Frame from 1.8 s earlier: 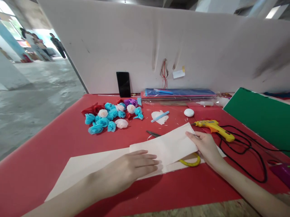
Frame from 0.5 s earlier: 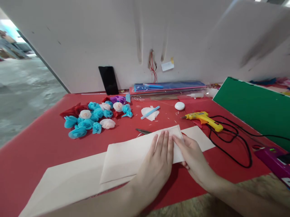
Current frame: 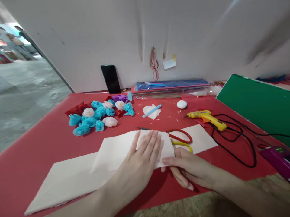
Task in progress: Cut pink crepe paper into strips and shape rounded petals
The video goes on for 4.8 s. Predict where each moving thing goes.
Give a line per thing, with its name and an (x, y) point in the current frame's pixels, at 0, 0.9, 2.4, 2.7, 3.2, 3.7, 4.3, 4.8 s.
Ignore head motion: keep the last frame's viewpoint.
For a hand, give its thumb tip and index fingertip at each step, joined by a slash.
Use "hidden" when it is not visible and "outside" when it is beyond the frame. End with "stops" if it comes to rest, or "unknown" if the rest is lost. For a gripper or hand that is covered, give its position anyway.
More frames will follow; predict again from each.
short folded pale pink crepe paper: (131, 151) (144, 152) (142, 159) (142, 159) (143, 159) (126, 165) (142, 161) (135, 165)
left hand: (151, 159)/(161, 142) (100, 161)/(114, 147) (135, 173)/(138, 151) (119, 171)/(121, 148) (119, 173)/(107, 145) (139, 188)/(146, 157) (121, 173)/(131, 168) (119, 173)/(113, 186)
right hand: (161, 159)/(167, 176) (174, 159)/(179, 173) (170, 169)/(178, 177) (171, 168)/(178, 178) (170, 169)/(178, 179) (156, 175)/(164, 193) (160, 183)/(149, 154) (162, 122)/(165, 126)

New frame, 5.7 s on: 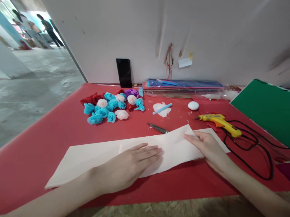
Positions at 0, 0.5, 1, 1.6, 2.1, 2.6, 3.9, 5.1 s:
short folded pale pink crepe paper: (163, 151) (157, 156) (155, 155) (151, 157) (151, 157) (151, 158) (152, 157) (124, 151)
left hand: (137, 165)/(162, 158) (151, 169)/(163, 158) (148, 170)/(160, 159) (104, 179)/(122, 159) (101, 169)/(118, 156) (105, 162)/(120, 155) (113, 168)/(129, 151) (98, 143)/(97, 143)
right hand: (183, 135)/(185, 141) (187, 141)/(181, 131) (159, 168)/(154, 148) (156, 169)/(152, 152) (157, 168)/(152, 153) (158, 168)/(152, 153) (158, 167)/(152, 153) (169, 154)/(166, 161)

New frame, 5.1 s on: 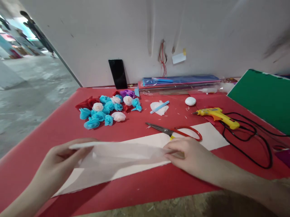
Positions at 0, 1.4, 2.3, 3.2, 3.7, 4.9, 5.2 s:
short folded pale pink crepe paper: (122, 154) (142, 180) hidden (153, 159) (128, 148) (136, 156) (136, 156)
scissors with red and yellow handles: (170, 133) (170, 133) (176, 122) (189, 119) (188, 119) (182, 134) (183, 135)
left hand: (95, 147)/(95, 147) (151, 168)/(134, 174) unknown
right hand: (168, 153)/(166, 159) (167, 149)/(166, 152) (181, 132)/(174, 121) (177, 134)/(181, 125) (185, 136)/(176, 126) (187, 146)/(183, 147) (187, 146)/(185, 148)

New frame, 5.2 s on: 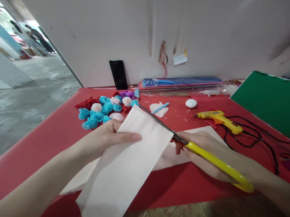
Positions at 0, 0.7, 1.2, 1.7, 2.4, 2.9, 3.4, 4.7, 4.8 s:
left hand: (142, 138)/(139, 146) (139, 138)/(136, 145) (139, 139)/(135, 147) (139, 140)/(135, 147) (138, 139)/(135, 145) (139, 139)/(134, 146) (140, 141)/(135, 148) (141, 143)/(138, 150) (141, 144)/(139, 151)

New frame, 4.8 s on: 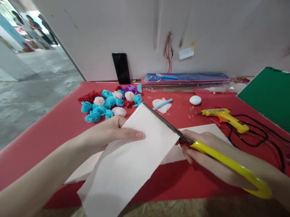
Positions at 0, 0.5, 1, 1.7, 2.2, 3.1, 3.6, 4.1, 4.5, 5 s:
short folded pale pink crepe paper: (130, 159) (130, 161) (130, 160) (128, 165) (132, 166) (135, 162) (134, 159) (134, 156) (133, 159) (136, 161)
scissors with red and yellow handles: (184, 139) (184, 140) (184, 139) (184, 141) (184, 128) (190, 126) (194, 134) (190, 138) (188, 140) (187, 141)
left hand: (144, 138)/(142, 144) (144, 138)/(144, 144) (144, 137)/(143, 144) (147, 140)/(143, 146) (152, 142)/(146, 152) (151, 129)/(136, 145) unknown
right hand: (188, 152)/(185, 154) (182, 148)/(185, 154) (187, 152)/(184, 152) (179, 149)/(179, 152) (173, 143)/(176, 139) (179, 137)/(181, 137) (194, 146)/(189, 146) unknown

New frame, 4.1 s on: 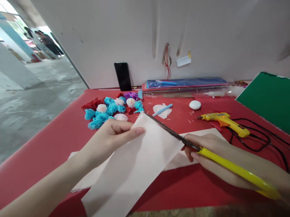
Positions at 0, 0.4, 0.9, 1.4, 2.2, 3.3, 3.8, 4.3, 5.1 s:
short folded pale pink crepe paper: (136, 163) (135, 165) (138, 167) (139, 168) (138, 169) (135, 169) (141, 167) (146, 162) (139, 158)
scissors with red and yellow handles: (190, 143) (187, 146) (187, 147) (186, 147) (185, 147) (187, 131) (197, 122) (194, 128) (191, 141)
left hand: (143, 130)/(136, 145) (148, 134)/(142, 148) (151, 135)/(142, 151) (149, 135)/(138, 149) (151, 137)/(143, 150) (147, 133)/(136, 149) (153, 138)/(142, 151) unknown

